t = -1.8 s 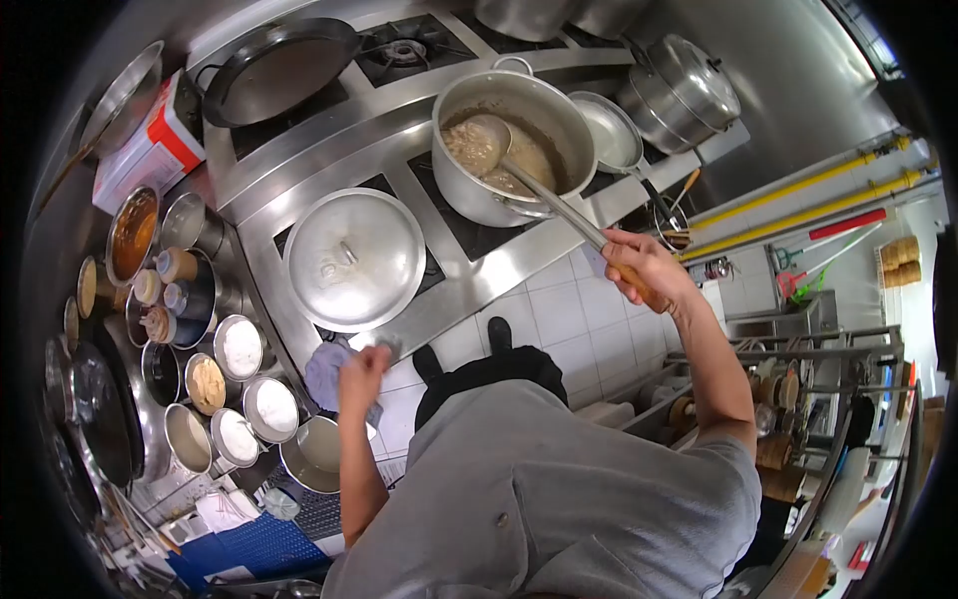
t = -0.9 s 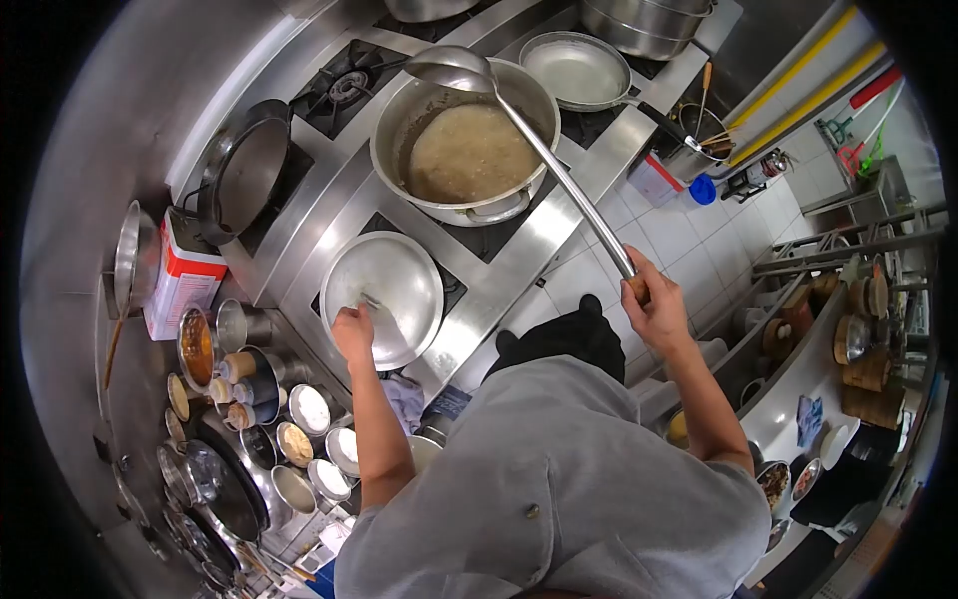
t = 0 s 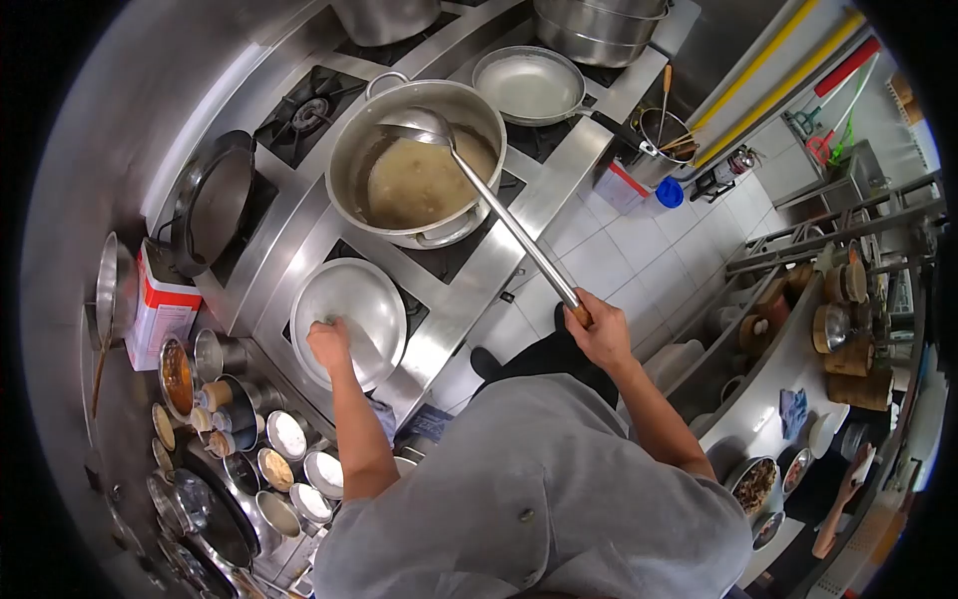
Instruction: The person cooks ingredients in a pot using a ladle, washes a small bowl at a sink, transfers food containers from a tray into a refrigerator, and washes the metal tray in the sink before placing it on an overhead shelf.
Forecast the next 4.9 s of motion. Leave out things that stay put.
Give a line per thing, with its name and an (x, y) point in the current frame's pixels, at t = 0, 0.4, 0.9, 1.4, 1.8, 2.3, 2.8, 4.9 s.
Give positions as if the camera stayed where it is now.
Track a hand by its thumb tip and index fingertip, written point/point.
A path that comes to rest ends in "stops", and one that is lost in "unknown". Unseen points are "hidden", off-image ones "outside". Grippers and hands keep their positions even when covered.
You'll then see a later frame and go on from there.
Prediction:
long steel ladle with wooden grip: (497, 207) (501, 180) (670, 108) (737, 158) (726, 166) (700, 145) (682, 147) (679, 157)
large aluminium pot lid: (349, 323) (346, 334) (306, 255) (404, 135) (417, 143) (429, 139) stops
left hand: (338, 318)/(327, 330) (343, 326)/(331, 338) (301, 251)/(280, 266) (392, 123)/(376, 120) (401, 126)/(388, 124) (416, 123)/(402, 123) (627, 87)/(626, 71) (729, 246)/(722, 245)
right hand: (571, 309)/(574, 292) (602, 260)/(597, 245) (724, 188)/(713, 185) (755, 211)/(752, 219) (744, 200)/(744, 212) (717, 176)/(720, 180) (694, 158)/(693, 159) (800, 433)/(797, 444)

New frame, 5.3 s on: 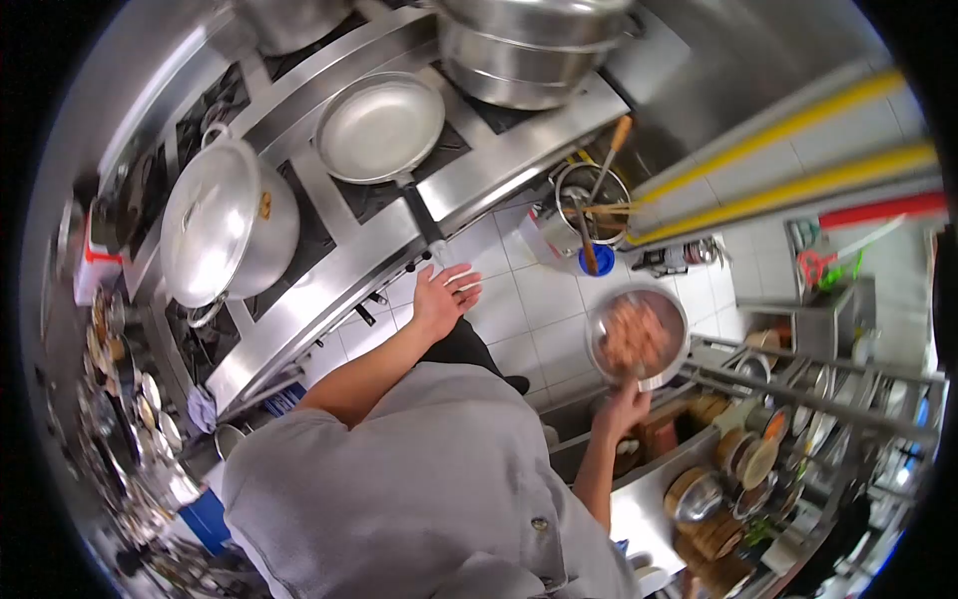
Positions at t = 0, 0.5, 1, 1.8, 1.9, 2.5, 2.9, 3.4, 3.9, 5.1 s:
frying pan with black handle: (380, 127) (370, 132) (371, 129) (375, 127) (374, 127) (376, 125) (346, 130) (346, 130) hidden hidden
small steel bowl: (636, 335) (388, 99) (384, 97) (348, 105) (352, 91) (403, 91) (602, 190) (810, 348) (846, 303) (843, 306)
raw pink meat pieces: (633, 335) (406, 94) (398, 102) (376, 120) (376, 121) (376, 121) (376, 121) (376, 121) hidden hidden
left hand: (435, 260)/(467, 270) (387, 224)/(408, 238) (386, 218)/(406, 229) (378, 228)/(398, 237) (377, 228)/(398, 238) (386, 223)/(408, 233) (436, 285)/(440, 291) (697, 307)/(690, 305) (773, 287)/(767, 286) (768, 218)/(764, 214)
right hand: (631, 377)/(633, 369) (430, 106)/(438, 101) (416, 92)/(418, 81) (375, 97)/(374, 91) (377, 88)/(376, 81) (450, 113)/(454, 105) (580, 224)/(574, 223) (732, 342)/(727, 342) (798, 309)/(793, 308) (790, 322)/(786, 327)

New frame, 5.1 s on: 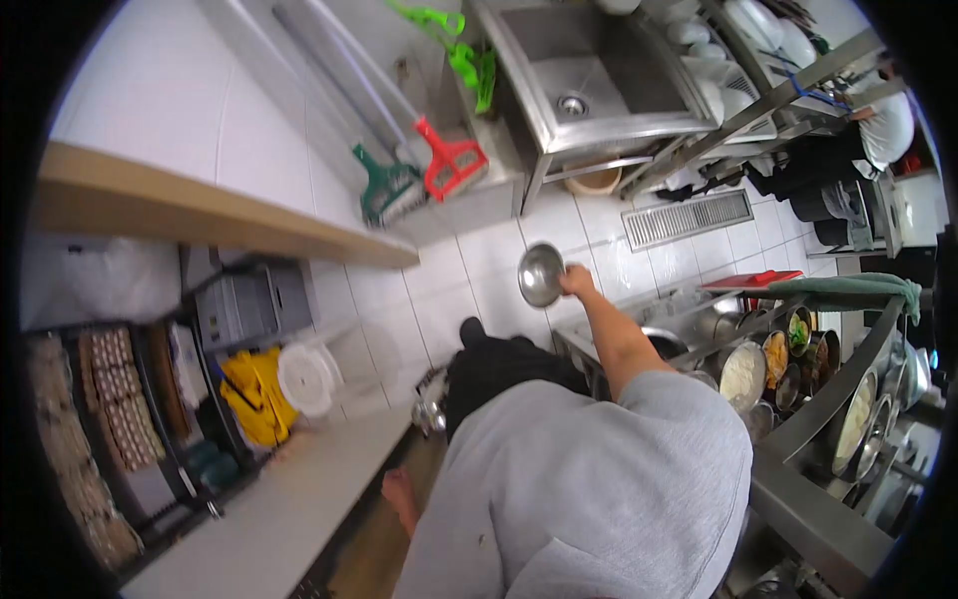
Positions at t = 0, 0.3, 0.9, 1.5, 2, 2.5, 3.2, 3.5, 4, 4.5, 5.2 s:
small steel bowl: (540, 274) (605, 254) (694, 100) (602, 59) (572, 53) (570, 52) (578, 39) (584, 45) (584, 47) (581, 30) (595, 29)
left hand: (401, 468)/(398, 472) (404, 293)/(399, 292) (568, 13)/(561, 12) (559, 11)/outside (543, 50)/(537, 45) (528, 54)/(521, 52) (494, 64)/(492, 64) (475, 65)/(472, 65) (505, 37)/(502, 34) (515, 10)/(513, 6) outside
right hand: (558, 275)/(566, 279) (614, 263)/(615, 264) (697, 120)/(694, 131) (611, 68)/(611, 74) (580, 62)/(581, 68) (586, 59)/(587, 62) (588, 39)/(587, 43) (590, 44)/(593, 48) (599, 60)/(599, 63) (605, 41)/(607, 45) (612, 37)/(614, 41)

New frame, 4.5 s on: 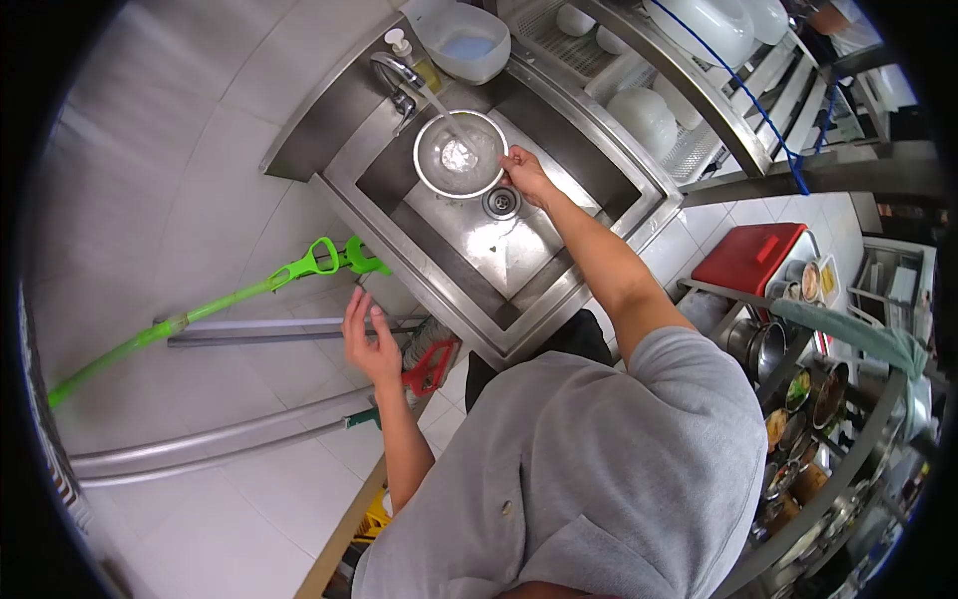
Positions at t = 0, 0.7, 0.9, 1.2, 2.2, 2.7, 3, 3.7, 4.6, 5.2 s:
small steel bowl: (460, 153) (476, 152) (480, 172) (489, 259) (882, 474) (849, 514) (849, 514) hidden hidden hidden
left hand: (374, 309)/(367, 297) (385, 153)/(372, 139) (406, 140)/(394, 127) (402, 126)/(397, 132) (462, 185)/(464, 171) (605, 437)/(598, 426) (604, 510)/(599, 498) (657, 578)/(661, 575) (706, 580)/(713, 573) (741, 586)/(746, 581)
right hand: (498, 157)/(503, 163) (505, 175)/(511, 180) (509, 197)/(511, 202) (512, 273)/(517, 270) (855, 525)/(852, 519) (702, 485)/(699, 476) (617, 540)/(615, 531) (633, 584)/(631, 579) (672, 557)/(670, 555) (746, 598)/(747, 598)

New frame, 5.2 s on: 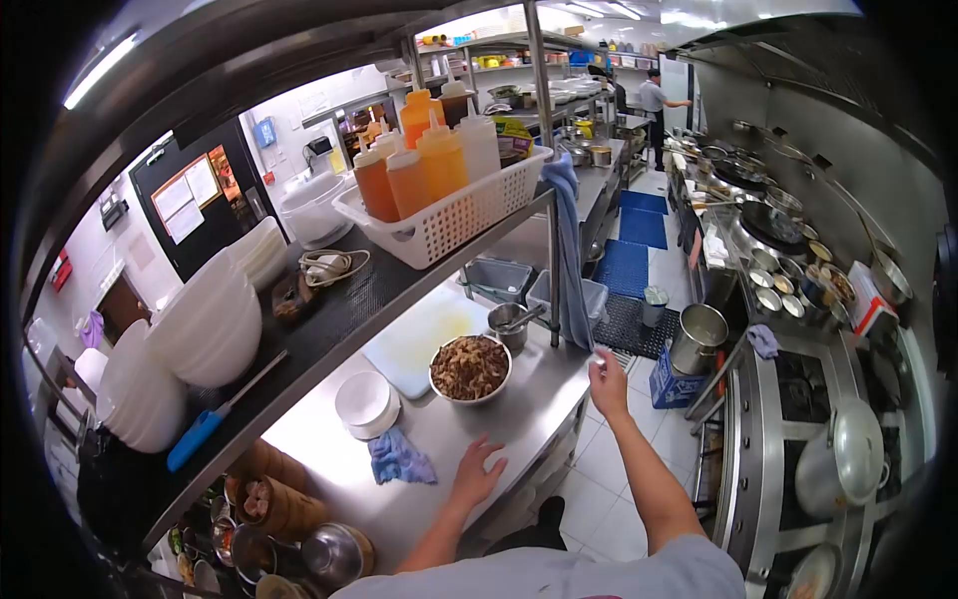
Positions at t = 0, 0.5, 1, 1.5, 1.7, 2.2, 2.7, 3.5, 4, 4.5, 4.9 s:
long blue towel: (569, 252) (564, 246) (561, 248) (558, 273) (559, 249) (563, 260) (558, 260) (567, 252) (567, 252) hidden hidden
left hand: (504, 461)/(499, 446) (560, 366)/(557, 353) (600, 302)/(587, 293) (600, 305)/(589, 300) (598, 337)/(585, 330) (575, 431)/(558, 429) (620, 354)/(595, 338) (617, 306)/(603, 320) (596, 273)/(583, 277) (558, 269)/(547, 277) (524, 272)/(519, 278)
right hand: (591, 365)/(598, 352) (579, 272)/(579, 262) (614, 267)/(603, 264) (587, 276)/(586, 269) (589, 268)/(591, 258) (577, 286)/(577, 282) (603, 289)/(597, 276) (655, 306)/(653, 306) (653, 317)/(654, 321) (602, 282)/(601, 286) (635, 131)/(639, 129)

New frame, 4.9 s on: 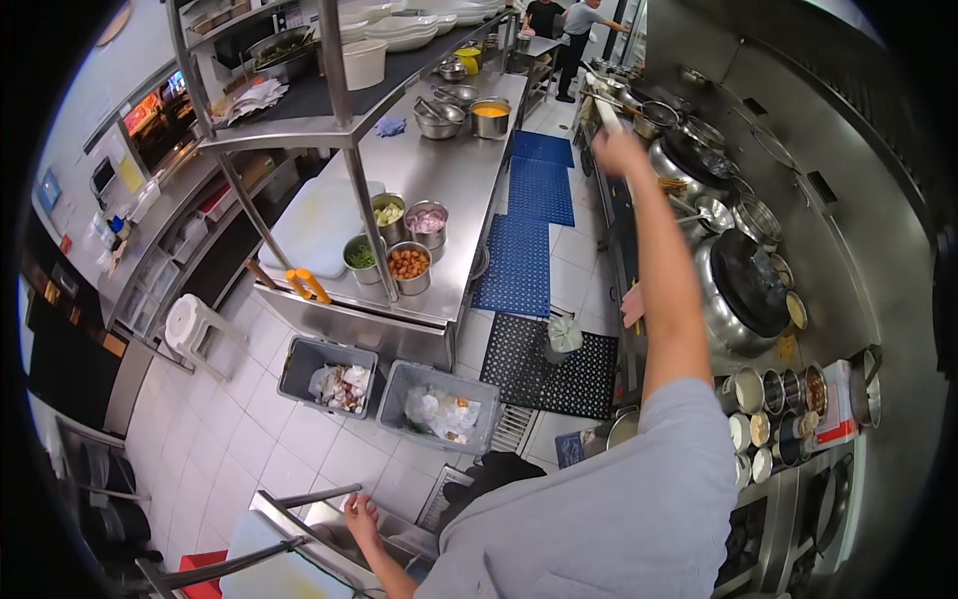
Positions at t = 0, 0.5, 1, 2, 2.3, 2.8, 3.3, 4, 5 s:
left hand: (361, 496)/(357, 493) (382, 483)/(377, 480) (378, 466)/(374, 464) (187, 442)/(189, 445) (174, 498)/(178, 502) (243, 493)/(254, 499) (222, 523)/(233, 525) outside/(193, 598) (173, 574)/(175, 575)
right hand: (597, 147)/(604, 137) (638, 66)/(655, 58) (647, 108)/(653, 102) (239, 398)/(238, 395) (268, 395)/(273, 391) (182, 376)/(185, 374) (166, 454)/(169, 449) (158, 598)/(159, 595) (164, 578)/(166, 577)

